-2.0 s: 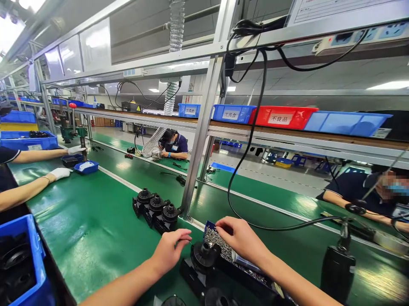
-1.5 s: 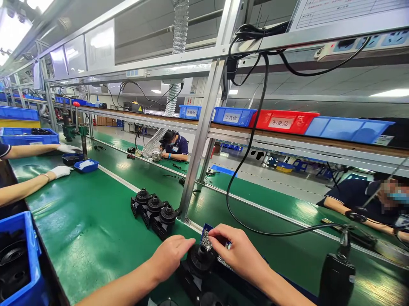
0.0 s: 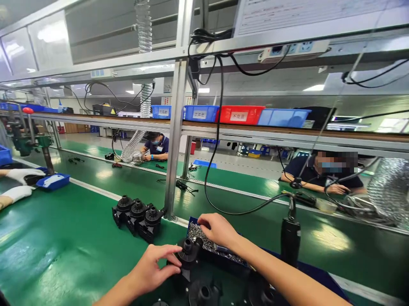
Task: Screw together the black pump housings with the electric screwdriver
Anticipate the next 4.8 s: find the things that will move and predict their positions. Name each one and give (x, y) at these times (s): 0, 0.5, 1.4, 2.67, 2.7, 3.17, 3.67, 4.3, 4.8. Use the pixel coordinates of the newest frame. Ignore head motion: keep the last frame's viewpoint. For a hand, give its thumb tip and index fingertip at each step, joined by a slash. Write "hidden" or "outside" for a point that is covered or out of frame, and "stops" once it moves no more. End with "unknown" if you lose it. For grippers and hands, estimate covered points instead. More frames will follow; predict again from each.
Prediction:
black pump housing: (204, 294) (204, 294) (204, 294) (204, 294) (204, 294) outside (261, 305) stops
black pump housing: hidden hidden hidden hidden hidden hidden outside (172, 299) (172, 299)
black pump housing: (262, 291) (262, 291) (262, 291) outside outside outside outside outside outside
left hand: (180, 269)/(183, 250) (182, 264)/(182, 246) (169, 282)/(175, 234) (171, 282)/(176, 239) (172, 291)/(179, 244) outside/(214, 260) outside/(162, 269) outside outside
right hand: (205, 227)/(197, 227) (194, 234)/(187, 223) (191, 246)/(188, 226) outside outside outside outside outside/(300, 290) outside

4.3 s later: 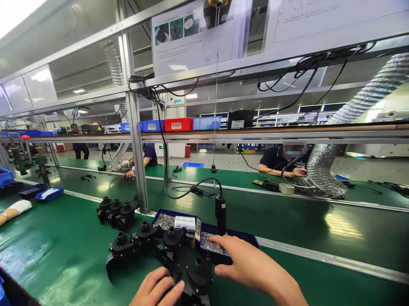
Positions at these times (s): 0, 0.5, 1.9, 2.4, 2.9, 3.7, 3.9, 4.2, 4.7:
black electric screwdriver: (220, 214) (220, 214) (220, 222) (213, 225) (233, 231) (269, 230) (266, 230) (253, 237) (244, 242)
black pump housing: (199, 277) (193, 296) (250, 284) hidden hidden (251, 302) (250, 301) (250, 295) (252, 297)
black pump housing: (167, 287) (139, 261) (140, 257) stops
left hand: (169, 305)/(178, 282) (164, 279)/(188, 269) (178, 273)/(187, 255) (220, 266)/(219, 257) (235, 290)/(225, 273) (237, 289)/(231, 278) (236, 289)/(231, 276) (246, 305)/(235, 277) (247, 305)/(235, 279)
right hand: (223, 272)/(211, 240) outside/(193, 280) (219, 220)/(221, 208) (213, 228)/(212, 214) (226, 217)/(225, 215) (286, 216)/(262, 208) (286, 214)/(258, 208) (264, 217)/(252, 216) (244, 223)/(239, 225)

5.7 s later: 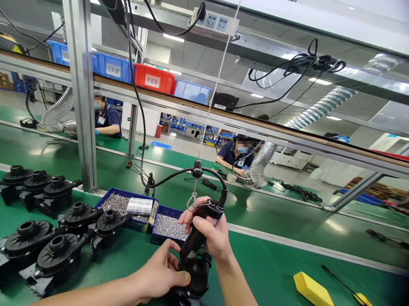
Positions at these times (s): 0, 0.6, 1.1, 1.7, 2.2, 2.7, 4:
black electric screwdriver: (199, 231) (201, 233) (200, 230) (204, 230) (212, 229) (215, 229) (204, 235)
left hand: (187, 281)/(180, 256) (187, 283)/(182, 255) (139, 257)/(154, 251) (148, 265)/(158, 256) (157, 260)/(163, 254) (179, 259)/(168, 245) (183, 291)/(175, 254)
right hand: (195, 218)/(195, 209) (196, 222)/(196, 213) (185, 217)/(191, 215) (189, 211)/(194, 213) (201, 210)/(205, 211) (209, 208)/(211, 211) (201, 214)/(202, 214)

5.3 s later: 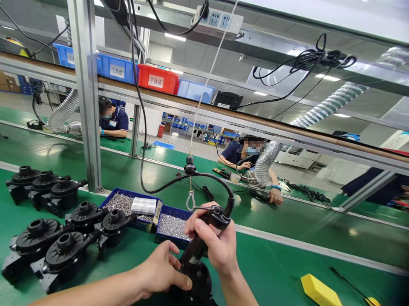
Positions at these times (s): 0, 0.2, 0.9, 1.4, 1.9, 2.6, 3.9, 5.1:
black electric screwdriver: (204, 236) (205, 236) (207, 235) (208, 233) (210, 232) (233, 238) (205, 242) (208, 234)
left hand: (188, 288)/(177, 254) (188, 289)/(177, 255) (187, 289)/(180, 252) (147, 258)/(168, 234) (152, 263)/(170, 233) (174, 274)/(177, 251) (186, 294)/(180, 263) (158, 255)/(168, 246)
right hand: (195, 220)/(197, 217) (197, 217)/(200, 216) (201, 232)/(202, 223) (193, 221)/(198, 219) (195, 220)/(199, 220) (224, 219)/(226, 220) (195, 227)/(198, 226) (195, 222)/(198, 221)

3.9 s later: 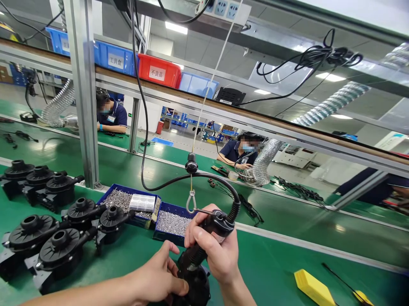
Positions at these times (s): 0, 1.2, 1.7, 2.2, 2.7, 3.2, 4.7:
black electric screwdriver: (206, 241) (209, 232) (208, 227) (234, 235) (229, 242) (210, 238) (208, 240)
black pump housing: (193, 287) (198, 280) (198, 280) (198, 280) (198, 285) stops
left hand: (185, 291)/(179, 259) (156, 252)/(166, 243) (155, 258)/(165, 254) (178, 263)/(173, 253) (180, 274)/(175, 258) (187, 291)/(179, 257) (197, 283)/(181, 258)
right hand: (196, 226)/(198, 224) (195, 221)/(199, 219) (194, 212)/(198, 215) (224, 215)/(227, 217) (222, 221)/(225, 221) (199, 221)/(202, 221) (201, 224)/(203, 222)

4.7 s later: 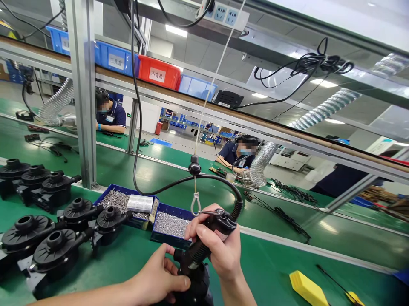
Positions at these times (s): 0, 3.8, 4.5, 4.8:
black electric screwdriver: (206, 241) (293, 268) (303, 280) (287, 268)
black pump housing: (194, 286) hidden (227, 294) (227, 294)
black pump housing: (54, 254) (61, 252) (200, 294) (200, 294)
left hand: (193, 284)/(178, 259) (56, 259)/(91, 222) (176, 273)/(180, 255) (151, 262)/(159, 256)
right hand: (199, 225)/(201, 223) (251, 239)/(253, 242) (257, 252)/(262, 253) (245, 243)/(252, 244)

